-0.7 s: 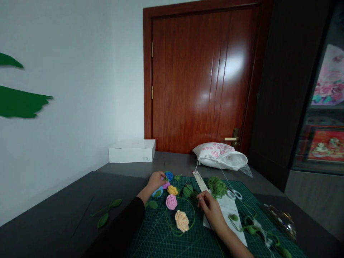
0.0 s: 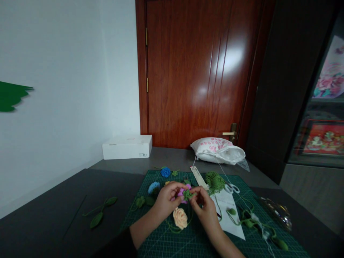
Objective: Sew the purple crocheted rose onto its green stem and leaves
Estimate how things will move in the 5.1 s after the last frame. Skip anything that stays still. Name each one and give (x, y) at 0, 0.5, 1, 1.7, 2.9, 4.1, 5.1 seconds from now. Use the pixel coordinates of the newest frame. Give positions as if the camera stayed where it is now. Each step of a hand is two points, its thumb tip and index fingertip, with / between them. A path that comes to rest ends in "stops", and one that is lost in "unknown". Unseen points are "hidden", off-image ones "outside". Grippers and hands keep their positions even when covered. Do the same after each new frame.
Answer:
purple crocheted rose with green stem and yarn: (185, 193) (185, 199) (186, 209) (191, 210) (184, 210) (196, 224) (190, 223)
left hand: (185, 199)/(188, 190) (185, 197)/(185, 196) (188, 199)/(187, 201) (191, 204)/(188, 202) (186, 207)/(184, 202) (193, 228)/(199, 225) (183, 196)/(181, 198)
right hand: (189, 198)/(190, 195) (188, 199)/(189, 202) (191, 194)/(191, 199) (200, 189)/(198, 197) (200, 184)/(203, 179) unknown

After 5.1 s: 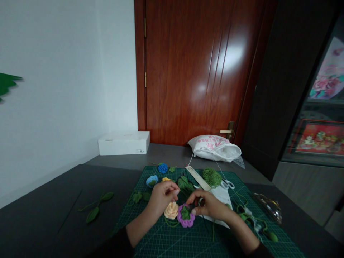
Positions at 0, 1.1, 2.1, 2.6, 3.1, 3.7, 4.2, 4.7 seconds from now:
purple crocheted rose with green stem and yarn: (186, 216) (192, 206) (189, 188) (196, 179) (188, 180) (185, 186) (185, 179) (191, 175)
left hand: (180, 191)/(178, 192) (189, 197)/(182, 197) (190, 180)/(182, 181) (197, 171)/(188, 171) (188, 161)/(184, 161) (187, 162)/(185, 164) (185, 160)/(185, 159) (189, 165)/(189, 164)
right hand: (189, 211)/(189, 203) (189, 180)/(190, 191) (188, 165)/(189, 164) (198, 154)/(198, 156) (192, 156)/(192, 159) (185, 163)/(186, 165) (186, 162)/(189, 166) (191, 158)/(191, 163)

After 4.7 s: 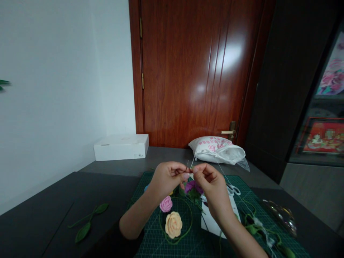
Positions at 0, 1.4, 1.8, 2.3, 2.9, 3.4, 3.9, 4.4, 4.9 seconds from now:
purple crocheted rose with green stem and yarn: (194, 189) (193, 194) (194, 191) (199, 193) (205, 200) (203, 203) (199, 204) (195, 203) (195, 200)
metal sewing needle: (187, 165) (190, 171) (190, 172) (190, 171) (190, 171) (188, 164) (188, 165) (186, 164) (184, 161)
left hand: (191, 176)/(190, 174) (191, 179)/(193, 182) (189, 178)/(192, 184) (186, 177)/(190, 183) (185, 176)/(191, 182) (190, 173)/(192, 169) (186, 172)/(190, 175) (184, 171)/(186, 176) (186, 172)/(187, 173)
right hand: (193, 168)/(194, 173) (193, 169)/(194, 173) (192, 170)/(193, 173) (192, 170)/(192, 174) (192, 170)/(194, 176) (192, 170)/(191, 177) (189, 172)/(189, 178) (188, 174)/(189, 175) (191, 172)/(192, 175)

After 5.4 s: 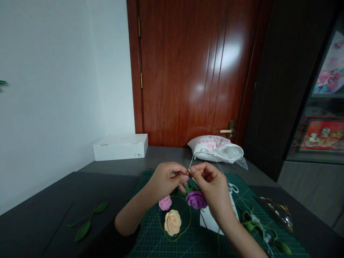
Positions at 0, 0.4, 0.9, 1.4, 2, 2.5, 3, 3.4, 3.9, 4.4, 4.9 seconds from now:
purple crocheted rose with green stem and yarn: (197, 200) (198, 201) (198, 201) (198, 202) (199, 201) (198, 198) (196, 199) (193, 199) (192, 198) stops
left hand: (189, 179)/(188, 183) (190, 179)/(190, 184) (189, 180)/(191, 183) (190, 180)/(192, 183) (187, 178)/(191, 182) (187, 178)/(190, 183) (185, 177)/(187, 187) (184, 176)/(185, 187) (185, 174)/(186, 184) (184, 178)/(188, 184) (185, 179)/(192, 171)

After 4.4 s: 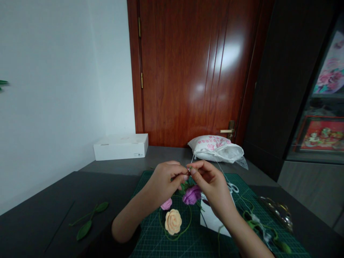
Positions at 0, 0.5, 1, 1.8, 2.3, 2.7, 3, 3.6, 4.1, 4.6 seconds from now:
purple crocheted rose with green stem and yarn: (192, 195) (191, 195) (189, 197) (189, 197) (192, 200) (189, 199) (190, 200) (199, 200) (202, 201) (201, 201)
left hand: (184, 177)/(189, 183) (185, 178)/(192, 170) (187, 174)/(191, 174) (188, 172)/(190, 163) (188, 170)/(194, 171) (185, 166)/(188, 168) (187, 167)/(187, 168) (190, 166)/(188, 168) stops
right hand: (189, 170)/(189, 169) (190, 169)/(190, 171) (187, 171)/(187, 175) (189, 169)/(188, 173) (190, 168)/(189, 172) (189, 169)/(190, 167) (189, 169)/(190, 171) (195, 169)/(195, 172) (196, 168)/(198, 171) (195, 166)/(196, 171)

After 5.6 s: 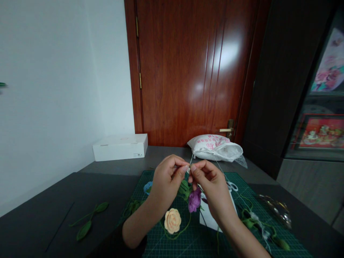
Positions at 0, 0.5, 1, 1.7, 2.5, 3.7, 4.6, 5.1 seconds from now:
purple crocheted rose with green stem and yarn: (194, 200) (194, 199) (192, 200) (188, 198) (185, 198) (188, 200) (188, 197) (190, 197)
left hand: (186, 167)/(187, 169) (185, 167)/(187, 169) (185, 168)/(188, 171) (184, 170)/(190, 173) (184, 167)/(188, 172) (186, 171)/(192, 162) (186, 166)/(183, 169) (186, 166)/(182, 168)
right hand: (191, 166)/(192, 171) (191, 166)/(191, 171) (191, 166)/(192, 171) (192, 166)/(194, 169) (197, 162)/(192, 164) (191, 167)/(192, 171) (188, 169)/(192, 174) (188, 173)/(188, 176)

